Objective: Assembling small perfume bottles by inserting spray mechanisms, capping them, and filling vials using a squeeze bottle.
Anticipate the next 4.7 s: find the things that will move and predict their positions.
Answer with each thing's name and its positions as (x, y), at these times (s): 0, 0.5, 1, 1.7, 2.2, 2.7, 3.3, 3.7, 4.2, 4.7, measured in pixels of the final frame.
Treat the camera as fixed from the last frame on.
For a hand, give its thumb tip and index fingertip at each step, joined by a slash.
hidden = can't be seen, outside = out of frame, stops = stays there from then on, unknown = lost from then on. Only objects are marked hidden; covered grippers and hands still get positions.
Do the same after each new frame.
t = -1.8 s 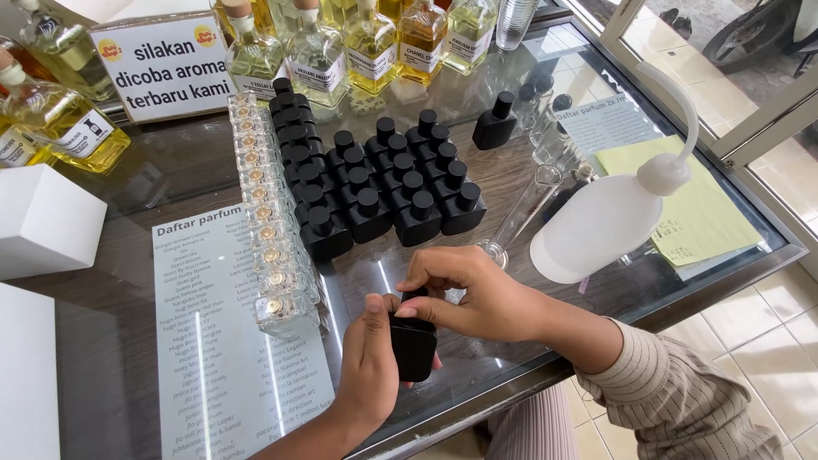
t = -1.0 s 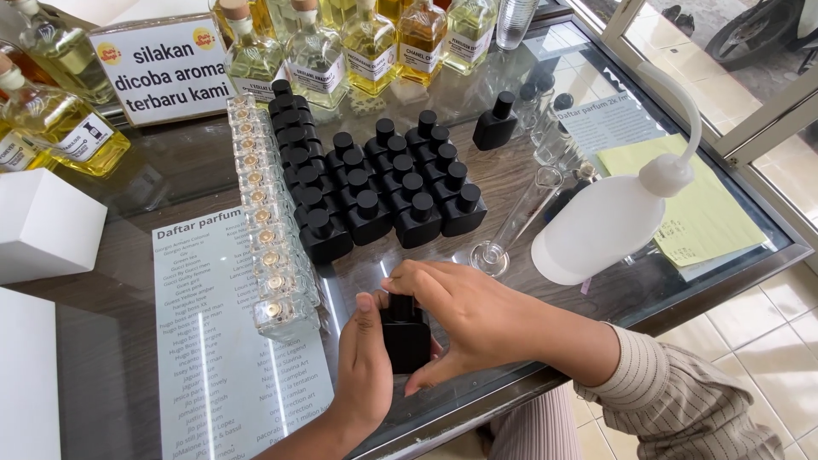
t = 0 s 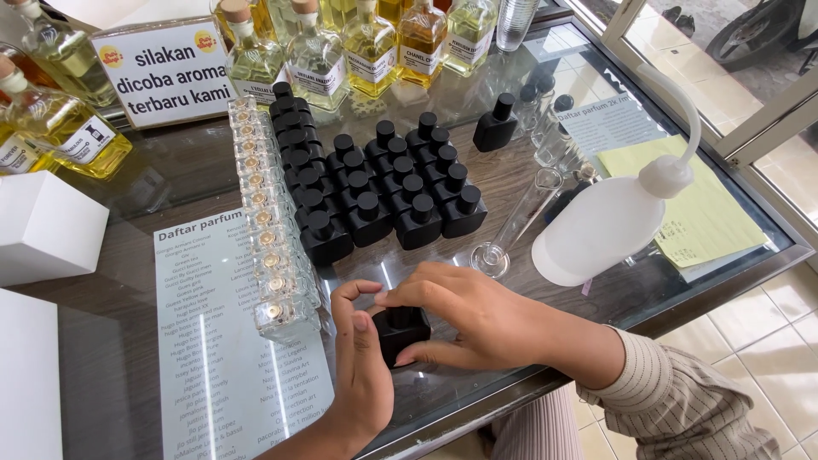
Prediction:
black perfume bottle: (401, 335) (482, 358) (520, 207) (540, 127) (532, 119) stops
black perfume bottle: (418, 229) (418, 229) (418, 229) (418, 229) (418, 229) (418, 229) (418, 229) (418, 229) (425, 236) (437, 273)
round black bottle cap: (422, 206) (422, 206) (422, 206) (422, 206) (422, 206) (422, 206) (422, 206) (422, 206) (430, 216) (445, 251)
left hand: (359, 315)/(383, 294) (367, 330)/(393, 284) (373, 320)/(409, 294) (405, 313)/(434, 333) (404, 313)/(433, 333) (405, 311)/(434, 333) (422, 311)/(428, 326) (414, 254)/(408, 217) (436, 244)/(409, 226) (450, 277)/(435, 263)
right hand: (401, 365)/(385, 307) (566, 406)/(549, 388) outside (534, 143)/(535, 118) (532, 136)/(527, 100) (523, 139)/(525, 104) (538, 136)/(548, 88) (599, 60)/(608, 41) (616, 55)/(621, 43) (568, 273)/(568, 249)

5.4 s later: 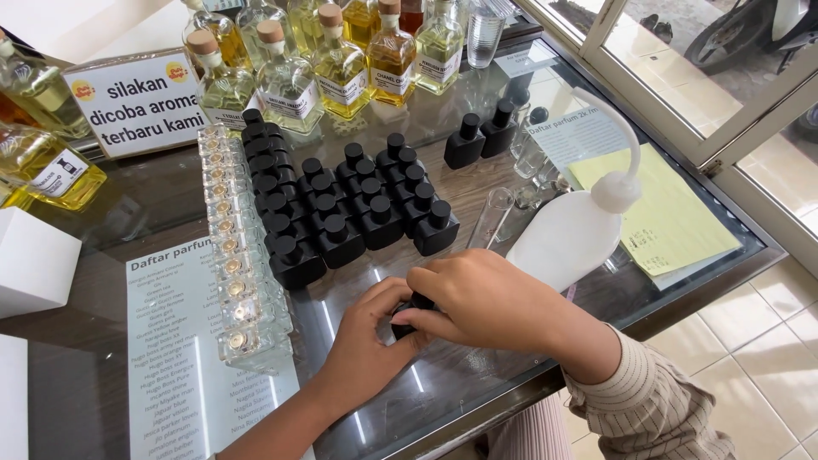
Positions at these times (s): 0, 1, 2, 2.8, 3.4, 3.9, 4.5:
black perfume bottle: (408, 322) (388, 373) (367, 330) (391, 350) (400, 371) (404, 390) (392, 351)
round black bottle cap: (422, 300) (408, 345) (410, 338) (398, 321) (384, 302) stops
black spray pump with dip tube: hidden hidden (370, 288) (412, 328) hidden hidden (399, 307)
left hand: (437, 323)/(436, 311) (402, 364)/(418, 367) (369, 308)/(390, 314) (428, 351)/(421, 320) (454, 409)/(415, 396) (412, 398)/(431, 407) (370, 306)/(423, 343)
right hand: (398, 319)/(438, 307) (408, 365)/(396, 331) (418, 352)/(439, 334) (378, 344)/(428, 324) (391, 373)/(439, 362) (400, 386)/(422, 362) (424, 330)/(408, 325)

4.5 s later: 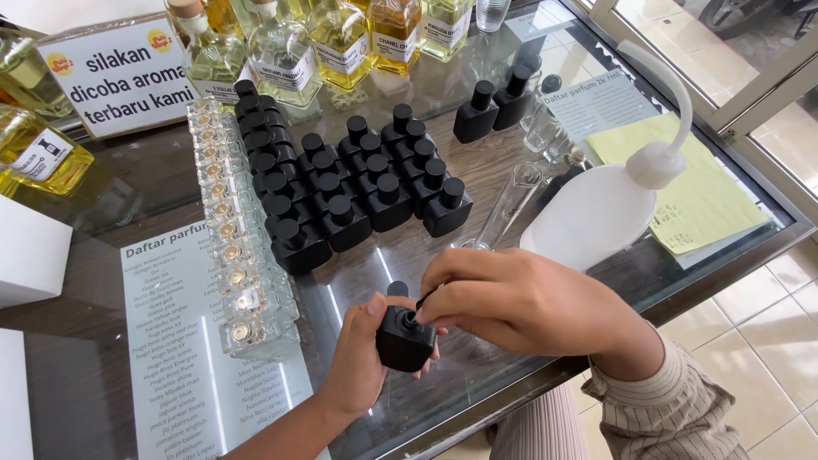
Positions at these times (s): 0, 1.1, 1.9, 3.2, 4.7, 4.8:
black perfume bottle: (405, 341) (395, 298) (447, 289) (437, 288) (437, 288) hidden
black spray pump with dip tube: (423, 304) (444, 337) (444, 337) (444, 337) hidden hidden
white plastic squeeze bottle: (591, 220) (591, 220) (597, 222) (619, 227) (629, 263) (628, 264)
glass measuring cylinder: (504, 213) (504, 213) (504, 213) (509, 236) (524, 274) (520, 275)
left hand: (380, 294)/(435, 330) (413, 303)/(395, 277) (457, 297)/(444, 265) (519, 264)/(498, 214) (574, 311)/(614, 239) (573, 311)/(604, 236)
right hand: (443, 323)/(424, 316) (646, 317)/(622, 293) (591, 246)/(650, 184) (572, 257)/(649, 192) (625, 297)/(628, 222) (622, 296)/(628, 221)

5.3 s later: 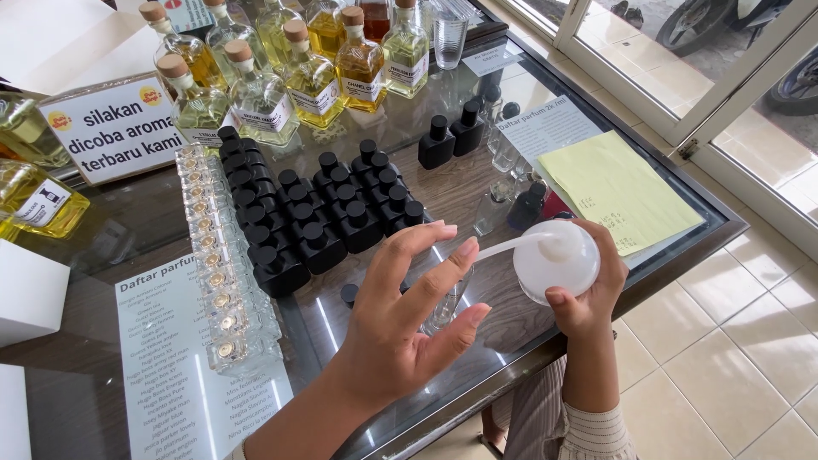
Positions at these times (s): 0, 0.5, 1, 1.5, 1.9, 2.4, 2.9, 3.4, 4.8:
white plastic squeeze bottle: (556, 261) (549, 259) (546, 257) (544, 258) stops
glass measuring cylinder: (449, 291) (446, 298) (436, 305) (434, 293) stops
left hand: (479, 304)/(475, 250) (461, 286)/(459, 257) (442, 281)/(456, 255) (424, 271)/(450, 252) (422, 265)/(448, 249) stops
right hand: (551, 291)/(567, 227) (540, 288)/(560, 226) (535, 282)/(560, 224) (535, 283)/(557, 229) (534, 282)/(555, 228) (533, 282)/(554, 229) (537, 283)/(549, 223) (593, 257)/(534, 221) (591, 261)/(535, 237)

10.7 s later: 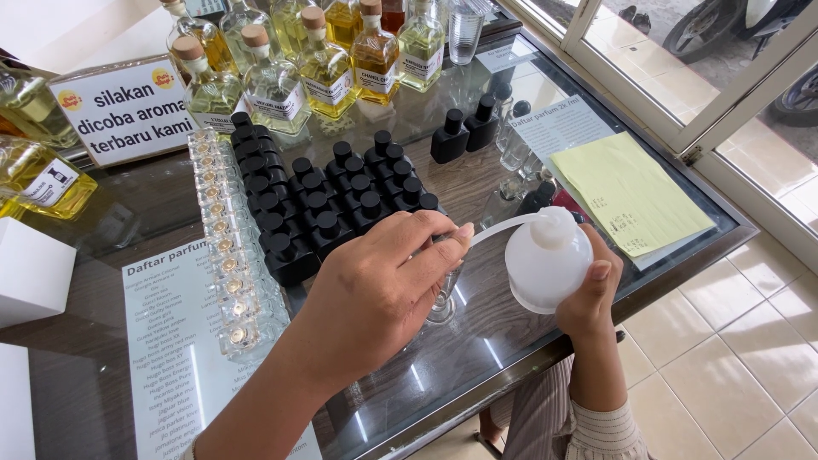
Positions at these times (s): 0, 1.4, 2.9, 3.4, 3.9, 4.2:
right hand: (598, 270)/(547, 243) (599, 269)/(548, 229) (597, 266)/(545, 236) (600, 267)/(542, 224) (598, 271)/(543, 233) (599, 272)/(542, 237)

